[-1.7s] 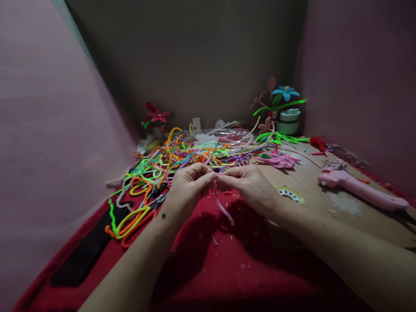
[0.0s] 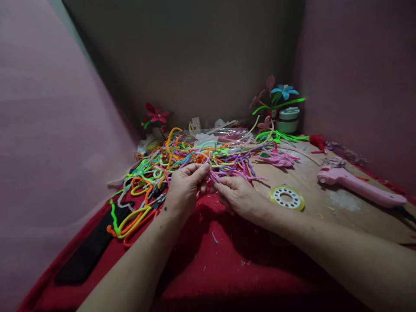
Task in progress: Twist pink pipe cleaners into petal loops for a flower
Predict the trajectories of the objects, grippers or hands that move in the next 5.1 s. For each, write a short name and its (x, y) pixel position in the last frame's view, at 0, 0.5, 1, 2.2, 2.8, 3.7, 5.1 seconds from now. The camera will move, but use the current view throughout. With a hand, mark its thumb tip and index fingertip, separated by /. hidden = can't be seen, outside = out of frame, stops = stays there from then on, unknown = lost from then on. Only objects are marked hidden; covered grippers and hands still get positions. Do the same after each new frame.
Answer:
pink pipe cleaner petal: (213, 177) (208, 173) (211, 176) (212, 177) (216, 176) (229, 167) (225, 169)
left hand: (214, 167)/(210, 175) (219, 170)/(214, 178) (216, 168)/(215, 171) (218, 174)/(219, 176) (223, 174)/(223, 176) (233, 198)/(241, 199) (238, 205)/(238, 206)
right hand: (214, 184)/(214, 197) (213, 181)/(213, 193) (218, 181)/(219, 184) (216, 184)/(218, 188) (215, 189)/(215, 191) (225, 175)/(228, 175) (222, 182)/(228, 182)

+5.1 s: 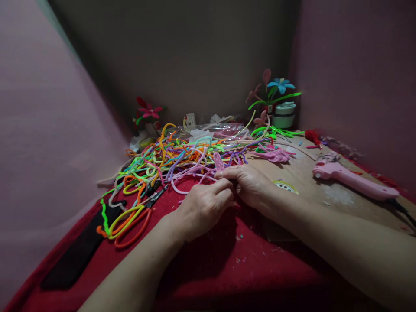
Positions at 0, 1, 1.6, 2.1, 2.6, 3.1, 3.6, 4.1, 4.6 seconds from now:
pink pipe cleaner petal: (220, 166) (219, 164) (217, 166) (214, 169) (212, 168) (210, 168) (214, 166) stops
left hand: (233, 202)/(233, 203) (221, 188)/(231, 188) (220, 182)/(224, 182) (211, 176)/(211, 179) (210, 181)/(209, 186) (210, 181)/(209, 184) (212, 179)/(217, 180) (211, 169)/(205, 172) (220, 175)/(208, 180)
right hand: (217, 179)/(222, 179) (219, 180)/(225, 180) (217, 179)/(218, 179) (217, 180)/(217, 183) (219, 182)/(223, 191) (216, 180)/(203, 178) (215, 177)/(215, 183) (215, 174)/(214, 177) (214, 177)/(216, 184)

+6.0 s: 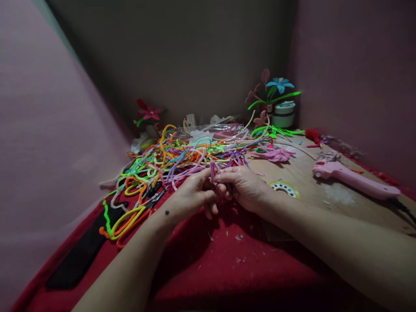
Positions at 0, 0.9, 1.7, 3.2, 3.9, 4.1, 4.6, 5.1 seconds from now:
pink pipe cleaner petal: (213, 172) (225, 179) (215, 167) (216, 166) (217, 166) (220, 164) (220, 173) (218, 174)
left hand: (225, 196)/(225, 183) (226, 184)/(219, 184) (212, 170)/(210, 172) (213, 178)/(217, 177) (219, 174)/(219, 174) (220, 175)/(220, 174) (216, 183)/(218, 183) unknown
right hand: (215, 180)/(219, 186) (217, 166)/(220, 174) (210, 185)/(213, 188) (212, 175)/(219, 180) (213, 173)/(218, 184) (214, 165)/(218, 169) (215, 163)/(220, 174) (215, 163)/(222, 174)

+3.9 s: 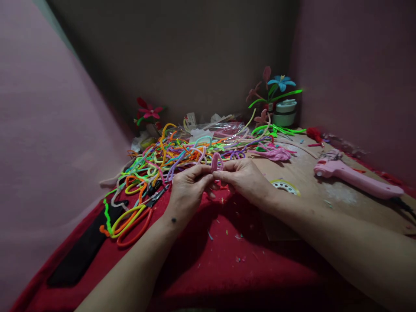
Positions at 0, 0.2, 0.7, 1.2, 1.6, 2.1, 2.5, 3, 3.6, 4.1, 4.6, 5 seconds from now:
pink pipe cleaner petal: (217, 165) (220, 163) (220, 172) (218, 173) (223, 175) (222, 174) (219, 175) (215, 168) (210, 173) (208, 174) (209, 184) (210, 193)
left hand: (219, 173)/(219, 173) (220, 174)/(220, 173) (216, 182)/(218, 182) unknown
right hand: (212, 172)/(218, 183) (214, 164)/(218, 168) (215, 162)/(220, 172) (215, 162)/(221, 173) (216, 163)/(223, 173) (216, 163)/(223, 169) (215, 164)/(221, 176) (214, 167)/(215, 173) (207, 180)/(214, 189) (209, 189)/(217, 194) (207, 197)/(214, 200) (206, 202)/(214, 206)

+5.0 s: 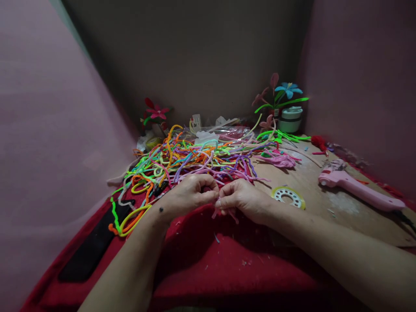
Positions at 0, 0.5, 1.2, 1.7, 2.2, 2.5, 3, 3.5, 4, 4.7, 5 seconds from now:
pink pipe cleaner petal: (219, 198) (217, 179) (218, 186) (218, 183) (225, 173) (226, 173) (223, 177) (222, 181) (223, 186) (221, 182) (221, 182)
left hand: (220, 195)/(220, 201) (224, 180)/(219, 187) (221, 175)/(216, 186) (214, 168)/(213, 175) (227, 186)/(222, 192) (221, 184)/(217, 192) (224, 179)/(222, 182) (226, 188)/(227, 186) (227, 192)/(226, 193) (226, 183)/(224, 185) (225, 181)/(224, 185)
right hand: (215, 206)/(222, 210) (218, 193)/(224, 196) (216, 194)/(224, 203) (217, 193)/(226, 200) (221, 180)/(229, 189) (222, 178)/(230, 189) (220, 186)/(228, 194) (219, 195)/(228, 201) (219, 201)/(227, 206) (220, 192)/(229, 199) (221, 192)/(229, 198)

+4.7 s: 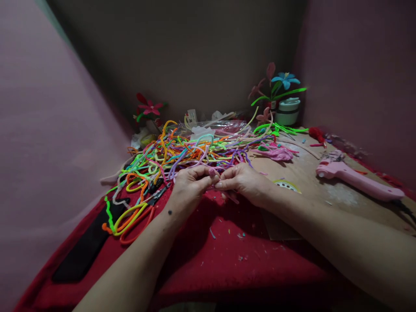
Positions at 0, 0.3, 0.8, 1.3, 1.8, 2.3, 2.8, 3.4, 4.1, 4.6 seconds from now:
pink pipe cleaner petal: (215, 177) (215, 177) (215, 178) (217, 177) (215, 174) (216, 175) (219, 170) (223, 166) (222, 164) (223, 162)
right hand: (214, 187)/(224, 194) (216, 187)/(224, 193) (215, 189)/(224, 196) (215, 190)/(224, 197) (215, 186)/(223, 193) (216, 186)/(224, 194) (221, 169)/(220, 180) (218, 177)/(220, 183) (215, 171)/(220, 186) (217, 172)/(223, 185)

